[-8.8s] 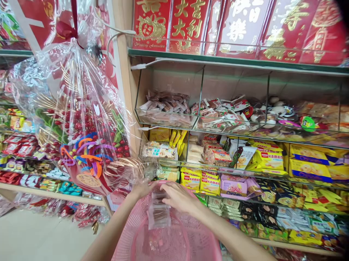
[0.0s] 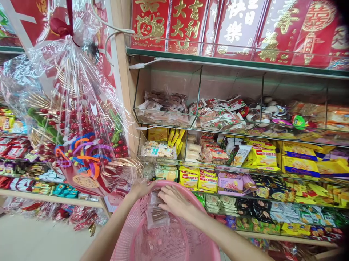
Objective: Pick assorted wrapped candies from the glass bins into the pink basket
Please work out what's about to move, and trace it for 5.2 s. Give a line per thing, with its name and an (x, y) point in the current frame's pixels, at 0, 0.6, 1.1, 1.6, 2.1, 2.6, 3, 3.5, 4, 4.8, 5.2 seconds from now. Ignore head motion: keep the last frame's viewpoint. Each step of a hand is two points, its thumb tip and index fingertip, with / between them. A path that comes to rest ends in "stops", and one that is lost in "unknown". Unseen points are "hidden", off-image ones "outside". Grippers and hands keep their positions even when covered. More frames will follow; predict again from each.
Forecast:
pink plastic basket: (165, 231) (165, 228) (166, 225) (172, 227) (180, 238) (191, 257) (209, 258) outside (218, 241) (206, 222) (202, 216)
bunch of clear-wrapped brown candies: (157, 211) (158, 211) (159, 209) (161, 214) (169, 216) (182, 231) (200, 230) (223, 238) (211, 229) (198, 217) (197, 214)
small clear-wrapped candy: (153, 243) (156, 242) (158, 242) (162, 245) (167, 250) outside outside (245, 259) hidden hidden hidden
left hand: (158, 181)/(151, 184) (157, 181)/(151, 182) (157, 181)/(150, 186) (159, 185)/(152, 191) (167, 187)/(158, 189) (179, 193)/(171, 198) (194, 194)/(184, 197) (210, 200)/(198, 203) (199, 190)/(191, 195) (189, 186)/(185, 190) (188, 185)/(184, 188)
right hand: (160, 206)/(161, 199) (161, 207)/(162, 199) (203, 215)/(199, 209) (212, 219)/(209, 211) (223, 227)/(220, 212) (246, 248)/(238, 230) outside outside/(243, 255) (215, 230)/(210, 218) (212, 194)/(210, 196) (213, 187)/(211, 191)

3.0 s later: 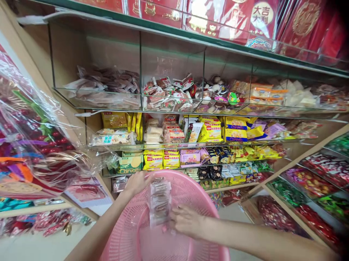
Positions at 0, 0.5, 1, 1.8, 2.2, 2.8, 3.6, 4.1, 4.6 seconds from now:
pink plastic basket: (165, 221) (188, 218) (174, 206) (164, 195) (162, 191) (167, 195) (159, 191) (158, 194) (158, 196)
bunch of clear-wrapped brown candies: (160, 202) (178, 203) (168, 199) (160, 193) (160, 191) (159, 192) (156, 191) stops
small clear-wrapped candy: (171, 226) (191, 213) hidden hidden hidden hidden hidden hidden hidden
left hand: (154, 174)/(148, 179) (168, 176)/(161, 181) (159, 171)/(154, 177) (153, 169)/(150, 173) stops
right hand: (176, 223)/(169, 231) (197, 213)/(189, 210) (171, 199)/(168, 191) (167, 172)/(167, 174) (169, 165)/(168, 169) (179, 163)/(177, 163) (183, 175)/(178, 174) (176, 141)/(172, 129) (177, 137)/(173, 127)

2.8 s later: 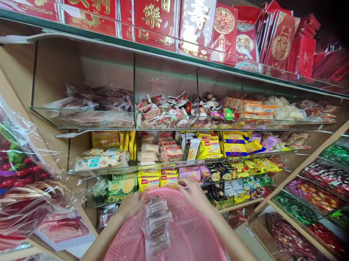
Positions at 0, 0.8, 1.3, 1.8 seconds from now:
pink plastic basket: (166, 232) (156, 226) (155, 231) (155, 234)
bunch of clear-wrapped brown candies: (156, 225) (152, 225) (149, 225) (149, 226)
right hand: (178, 187)/(177, 186) (184, 201)/(179, 200) (174, 161)/(170, 147) (175, 156)/(170, 145)

